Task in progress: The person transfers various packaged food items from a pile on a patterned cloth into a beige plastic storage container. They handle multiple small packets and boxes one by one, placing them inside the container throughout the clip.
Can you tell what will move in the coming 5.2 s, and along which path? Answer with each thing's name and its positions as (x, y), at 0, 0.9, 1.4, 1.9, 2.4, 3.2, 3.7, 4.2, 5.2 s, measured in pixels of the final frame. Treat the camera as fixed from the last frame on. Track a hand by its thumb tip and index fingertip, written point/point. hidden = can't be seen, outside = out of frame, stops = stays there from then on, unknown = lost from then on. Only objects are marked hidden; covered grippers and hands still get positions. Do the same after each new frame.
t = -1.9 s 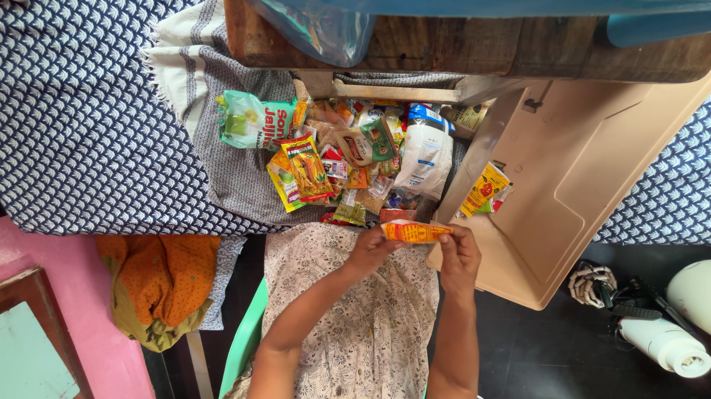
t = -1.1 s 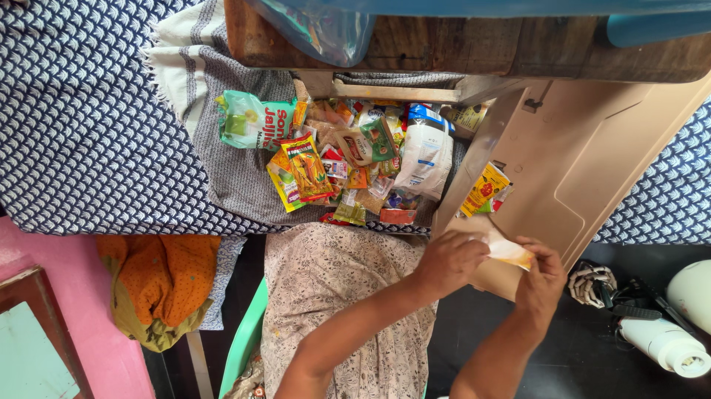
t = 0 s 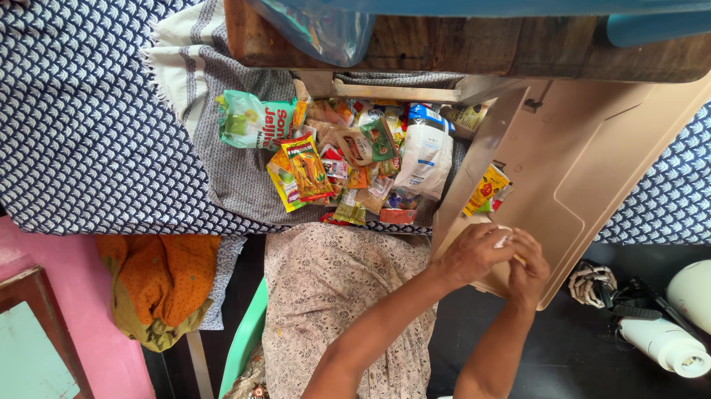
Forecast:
orange and yellow printed packet: (507, 242) (493, 243) (498, 241) (498, 238) (500, 235) (489, 238) (487, 241) (496, 235) (493, 241)
left hand: (502, 250)/(511, 246) (475, 242)/(483, 236) (470, 233)/(481, 227) (474, 234)/(483, 229) (474, 234)/(481, 224) (479, 238)/(486, 232) (482, 243)/(484, 237) (475, 235)/(491, 225) (474, 236)/(481, 233)
right hand: (507, 248)/(513, 240) (503, 250)/(507, 234) (513, 253)/(520, 241) (515, 251)/(520, 249) (519, 244)/(523, 241) (493, 249)/(499, 241) (492, 247)/(496, 242) (508, 237)/(505, 233) (493, 247)/(506, 238)

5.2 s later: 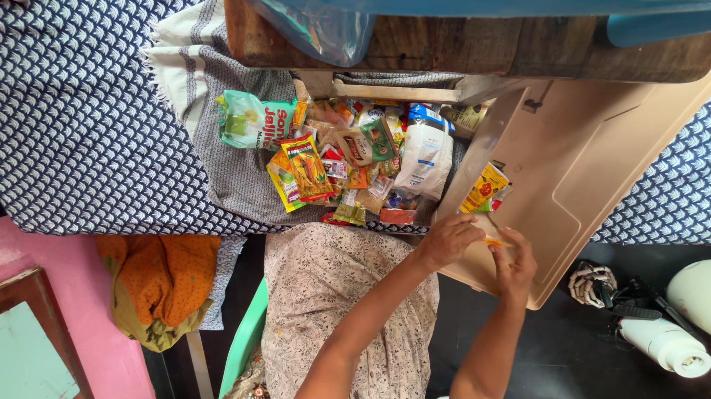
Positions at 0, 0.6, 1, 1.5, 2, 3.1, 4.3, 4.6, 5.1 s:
orange and yellow printed packet: (493, 241) (629, 294) hidden hidden hidden hidden hidden hidden hidden
Aachi chicken masala packet: (397, 216) (397, 216) (397, 216) (398, 220) (400, 224) (526, 174) stops
left hand: (474, 236)/(481, 233) (466, 239)/(487, 231) (465, 240)/(484, 230) (410, 212)/(410, 204) (384, 221)/(389, 217) (361, 194)/(368, 174) (415, 254)/(418, 251) (413, 245)/(416, 233) (419, 255)/(417, 251)
right hand: (493, 247)/(506, 238) (636, 303)/(645, 305) (599, 237)/(600, 232) (499, 256)/(502, 251) (492, 246)/(495, 241) (503, 231)/(505, 220) (427, 260)/(427, 251) (442, 254)/(443, 251) (436, 255)/(436, 252)

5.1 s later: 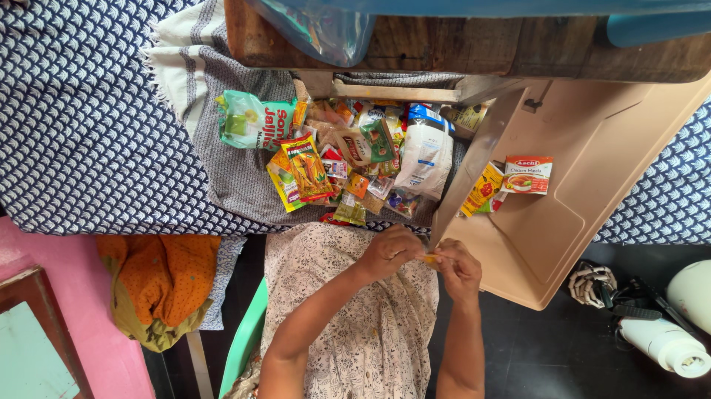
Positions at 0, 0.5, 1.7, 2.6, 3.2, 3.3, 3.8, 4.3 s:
small golden-tan spice sachet: (431, 258) hidden (430, 256) (448, 251) (436, 253) (437, 255) (471, 254) (471, 248)
left hand: (419, 256)/(418, 252) (426, 271)/(429, 234) (417, 255)/(415, 246) (427, 258)/(429, 244) (420, 246)/(423, 241) (426, 246)/(427, 239) (458, 262)/(463, 256) (456, 253)/(458, 235)
right hand: (437, 256)/(437, 253) (417, 269)/(418, 259) (433, 265)/(442, 266) (453, 252)/(458, 239) (441, 252)/(442, 247) (442, 252)/(438, 245) (474, 263)/(464, 239) (470, 249)/(472, 241)

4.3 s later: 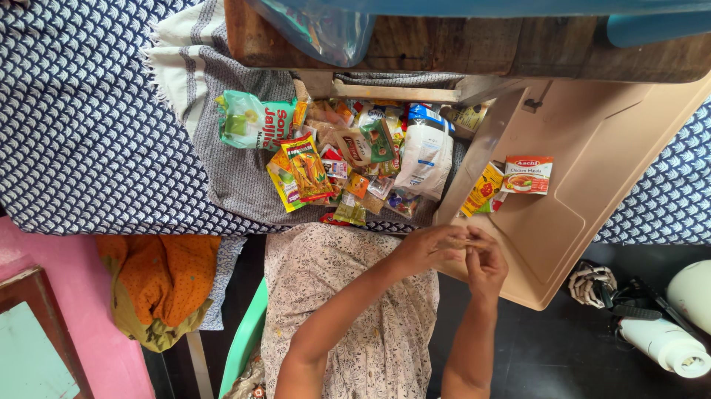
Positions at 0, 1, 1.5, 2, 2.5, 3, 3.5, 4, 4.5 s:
small clear sachet: (379, 187) (379, 187) (384, 184) (384, 214) (515, 152) (503, 144) stops
clear packet of brown spice: (372, 203) (372, 203) (373, 202) (374, 201) (375, 200) (371, 195) (426, 217) (435, 219) (428, 225)
left hand: (456, 252)/(458, 234) (365, 199)/(372, 188) (379, 189)/(381, 179) (370, 209)/(376, 210) (360, 204)/(369, 195) (361, 195)/(364, 190) (416, 213)/(424, 208) (419, 231)/(410, 195) (413, 232)/(408, 204)
right hand: (470, 248)/(473, 240) (596, 223)/(618, 219) (544, 276)/(551, 270) (391, 224)/(395, 220) (492, 201)/(534, 198) (466, 204)/(464, 197) (437, 229)/(444, 212) (449, 228)/(445, 229) (452, 227)/(454, 224)

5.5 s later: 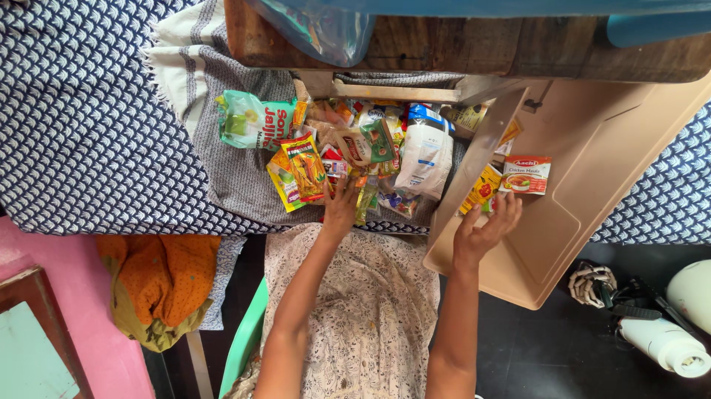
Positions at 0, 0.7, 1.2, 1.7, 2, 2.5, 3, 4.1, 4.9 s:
small orange sachet: (359, 181) (384, 234) (434, 227) (489, 203) (484, 193) stops
small white and purple sachet: (334, 167) (334, 167) (334, 167) (334, 167) (334, 167) (331, 161) hidden (390, 218) (435, 218)
left hand: (353, 203)/(356, 187) (389, 222)/(396, 221) (414, 231)/(414, 222) (348, 194)/(346, 179) (341, 190)/(333, 166) (331, 176)/(326, 157) (327, 177)/(327, 167) (388, 222)/(394, 212) (408, 220)/(416, 209)
right hand: (479, 205)/(499, 194) (425, 230)/(430, 215) (431, 225)/(438, 224) (484, 218)/(525, 220) (444, 206)/(458, 181) (452, 208)/(455, 181) (449, 203)/(452, 180) (439, 199)/(435, 189) (445, 217)/(446, 213)

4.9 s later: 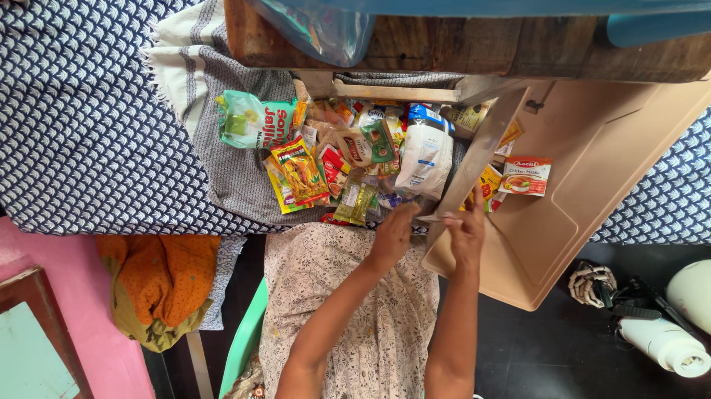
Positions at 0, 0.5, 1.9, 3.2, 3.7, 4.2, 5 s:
small white and purple sachet: (435, 218) (499, 167) stops
small red packet: (333, 167) (333, 167) (320, 183) (319, 239) (313, 244) (330, 235) (369, 258)
left hand: (408, 220)/(416, 209) (321, 194)/(318, 182) (311, 199)/(310, 193) (312, 260)/(312, 248) (308, 265)/(306, 253) (325, 255)/(324, 242) (356, 265)/(361, 260)
right hand: (445, 218)/(447, 213) (442, 219)/(487, 196) (443, 215)/(474, 187) (435, 256)/(454, 249) (436, 259)/(451, 252) (433, 257)/(448, 252) (381, 271)/(397, 254)

